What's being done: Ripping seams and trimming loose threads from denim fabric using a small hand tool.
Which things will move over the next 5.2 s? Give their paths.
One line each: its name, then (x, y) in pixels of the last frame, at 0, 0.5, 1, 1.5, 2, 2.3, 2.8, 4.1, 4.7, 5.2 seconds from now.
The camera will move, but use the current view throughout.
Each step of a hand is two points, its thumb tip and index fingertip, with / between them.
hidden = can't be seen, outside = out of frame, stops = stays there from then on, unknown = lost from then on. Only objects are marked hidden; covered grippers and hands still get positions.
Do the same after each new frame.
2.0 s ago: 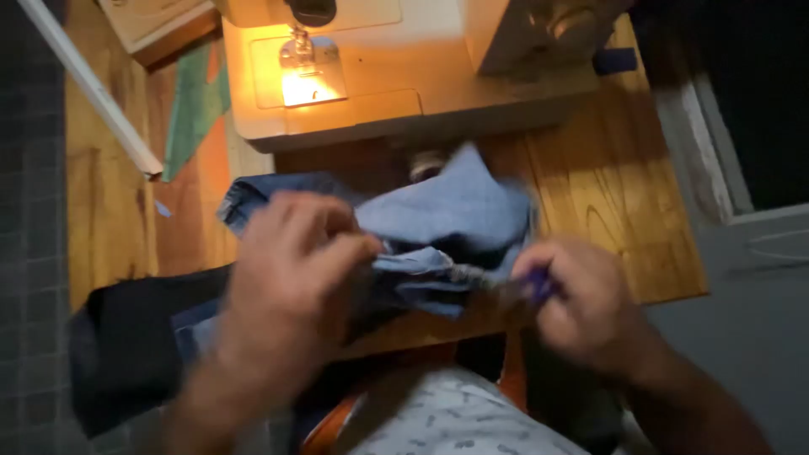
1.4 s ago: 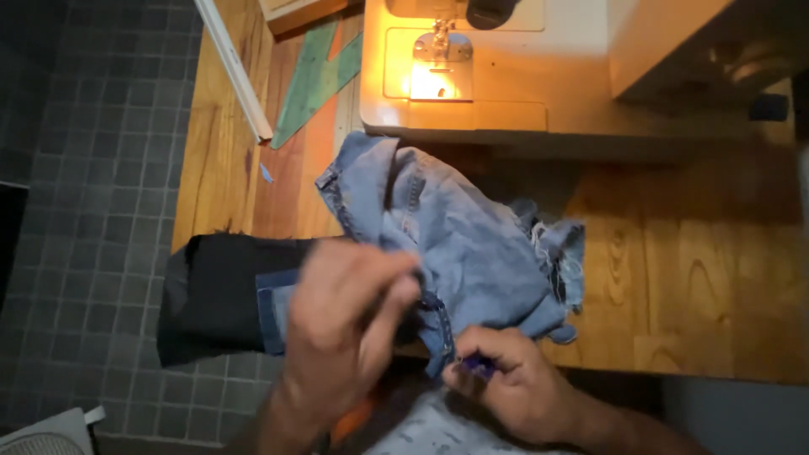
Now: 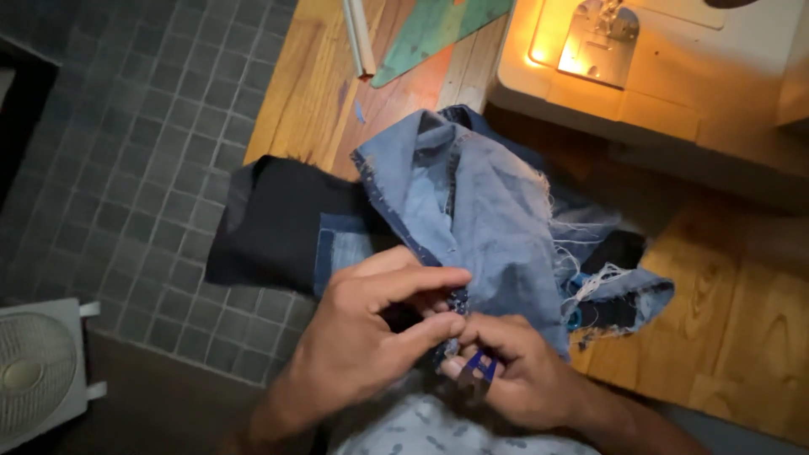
light blue denim piece: (480, 227) (485, 216) (468, 220) (468, 222) (465, 222) (467, 225) (469, 220) (457, 223) stops
purple-handled thread snips: (478, 372) (504, 343) (514, 284) (510, 285) (499, 294) (503, 300) (495, 294) (484, 301) (485, 302) (476, 299)
left hand: (461, 315)/(469, 277) (483, 301)/(485, 238) (474, 317)/(488, 243) (468, 328)/(487, 244) (469, 331)/(488, 245) (469, 335)/(490, 247) (467, 341)/(494, 250) (454, 354)/(484, 250) stops
right hand: (447, 361)/(475, 368) (512, 370)/(482, 320) (528, 283)/(513, 254) (533, 282)/(513, 249) (546, 274)/(503, 266) (551, 282)/(508, 272) (560, 271)/(499, 258) (531, 279)/(490, 267) (526, 280)/(492, 269) (517, 283)/(485, 266)

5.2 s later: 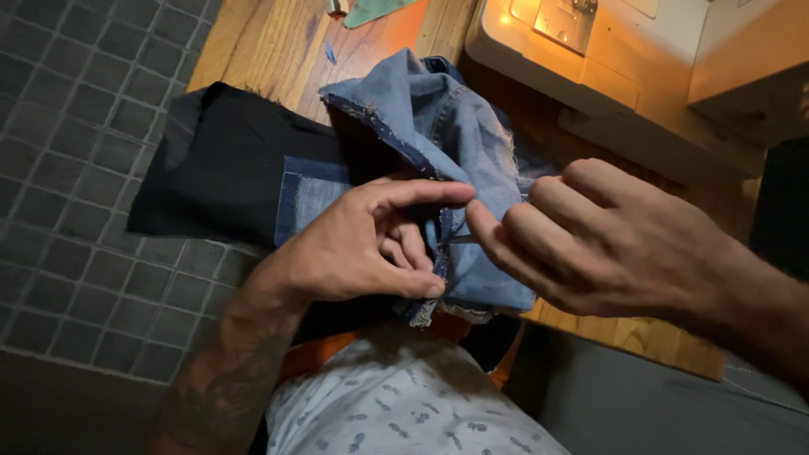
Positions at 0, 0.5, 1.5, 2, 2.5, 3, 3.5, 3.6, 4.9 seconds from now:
light blue denim piece: (453, 162) (452, 162) (453, 160) (454, 161) (455, 161) (456, 146) (461, 178) (471, 174) (494, 174)
purple-handled thread snips: (468, 239) (466, 244) (471, 244) (466, 246) (465, 247) (519, 219) (492, 271) (517, 271) (502, 294)
left hand: (442, 295)/(474, 193) (440, 296)/(469, 194) (436, 299)/(468, 188) (436, 303)/(474, 189) (436, 304)/(475, 192) (447, 293)/(463, 161) (436, 200)/(442, 162) (428, 158)/(426, 164) (483, 238)/(472, 236)
right hand: (509, 220)/(477, 206) (509, 227)/(478, 211) (514, 227)/(480, 214) (499, 231)/(478, 218) (499, 243)/(488, 219) (506, 249)/(523, 212) (464, 284)/(471, 283) (503, 296)/(504, 286) (503, 280)/(477, 307)

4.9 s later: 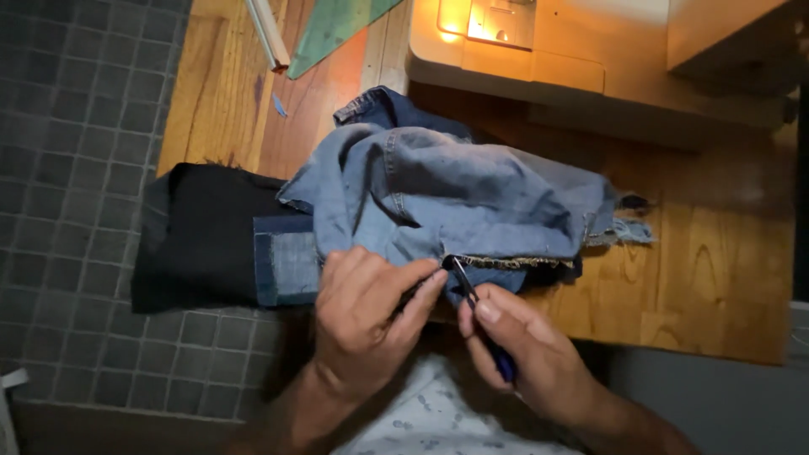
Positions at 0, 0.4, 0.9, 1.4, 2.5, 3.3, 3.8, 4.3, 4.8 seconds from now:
light blue denim piece: (442, 202) (432, 198) (435, 205) (445, 211) (461, 213) (461, 215) (463, 215) (461, 214) (455, 217)
purple-handled thread snips: (484, 318) (475, 313) (466, 312) (539, 315) (481, 320) (483, 338) (475, 321) (496, 358) (555, 253)
left hand: (442, 271)/(433, 269) (436, 267)/(433, 260) (435, 278)/(435, 270) (424, 269)/(425, 275) (438, 273)/(440, 285) (434, 275)/(436, 287) (432, 277)/(436, 287) (426, 276)/(427, 287) (450, 298)/(445, 306)
right hand: (481, 305)/(462, 335) (477, 299)/(457, 338) (465, 297)/(455, 334) (511, 294)/(520, 294) (486, 311)/(478, 359) (478, 314)/(478, 363) (482, 305)/(479, 359) (500, 330)/(486, 377) (509, 263)/(512, 273)

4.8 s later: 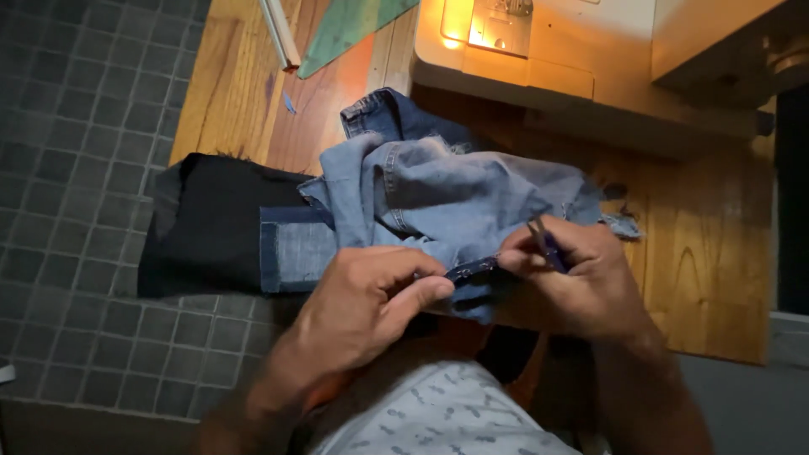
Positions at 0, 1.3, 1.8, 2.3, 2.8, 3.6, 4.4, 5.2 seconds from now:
purple-handled thread snips: (549, 245) (488, 305) (474, 292) (480, 299) (476, 305) (513, 211) (523, 178) (495, 169)
left hand: (450, 282)/(444, 291) (459, 272)/(456, 280) (453, 279)/(450, 284) (451, 282)/(447, 286) (442, 286)/(436, 286) (446, 279)/(443, 284) (446, 307)/(444, 312) (462, 321)/(441, 326)
right hand: (505, 254)/(508, 264) (495, 304)/(510, 353) (483, 300)/(505, 342) (487, 307)/(483, 351) (485, 314)/(513, 374) (517, 231)/(486, 232) (522, 196)/(524, 230) (500, 190)/(510, 222)

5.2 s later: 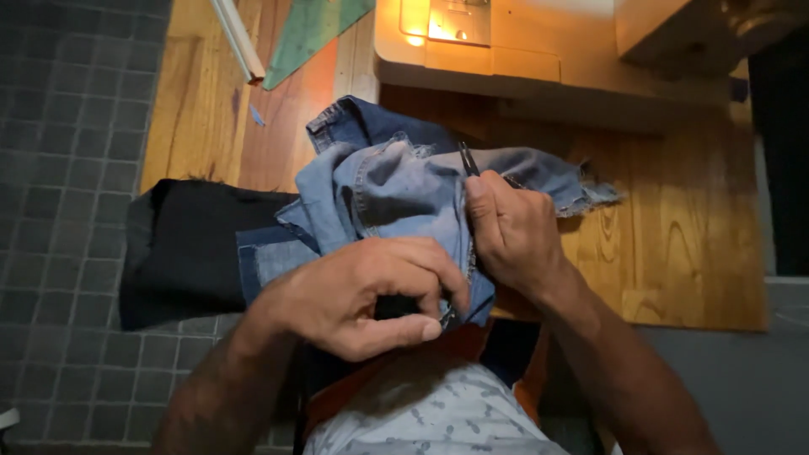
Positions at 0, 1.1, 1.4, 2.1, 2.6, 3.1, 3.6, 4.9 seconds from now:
purple-handled thread snips: (470, 164) (477, 288) (472, 287) hidden hidden hidden hidden hidden
left hand: (442, 325)/(424, 333) (430, 304)/(398, 312) (431, 306)/(401, 315) (432, 309)/(404, 315) (431, 310)/(399, 314) stops
right hand: (476, 185)/(491, 217) (494, 299)/(475, 253) (500, 290)/(472, 255) (490, 285)/(469, 254) (500, 297)/(467, 254) (494, 299)/(466, 261) (485, 294)/(462, 258) (485, 293)/(461, 256)

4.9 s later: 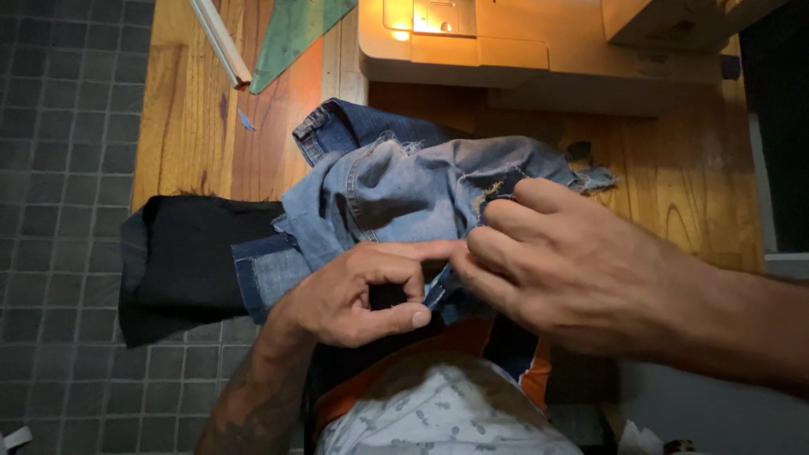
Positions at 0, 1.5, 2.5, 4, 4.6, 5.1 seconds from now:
left hand: (427, 313)/(401, 315) (427, 320)/(404, 320) (426, 323)/(402, 322) (428, 326)/(405, 327) (423, 333)/(405, 336) (411, 330)/(409, 342)
right hand: (482, 288)/(457, 252) (488, 294)/(460, 257) (475, 293)/(455, 258) (482, 290)/(454, 256) (480, 306)/(460, 267) (481, 315)/(464, 270)

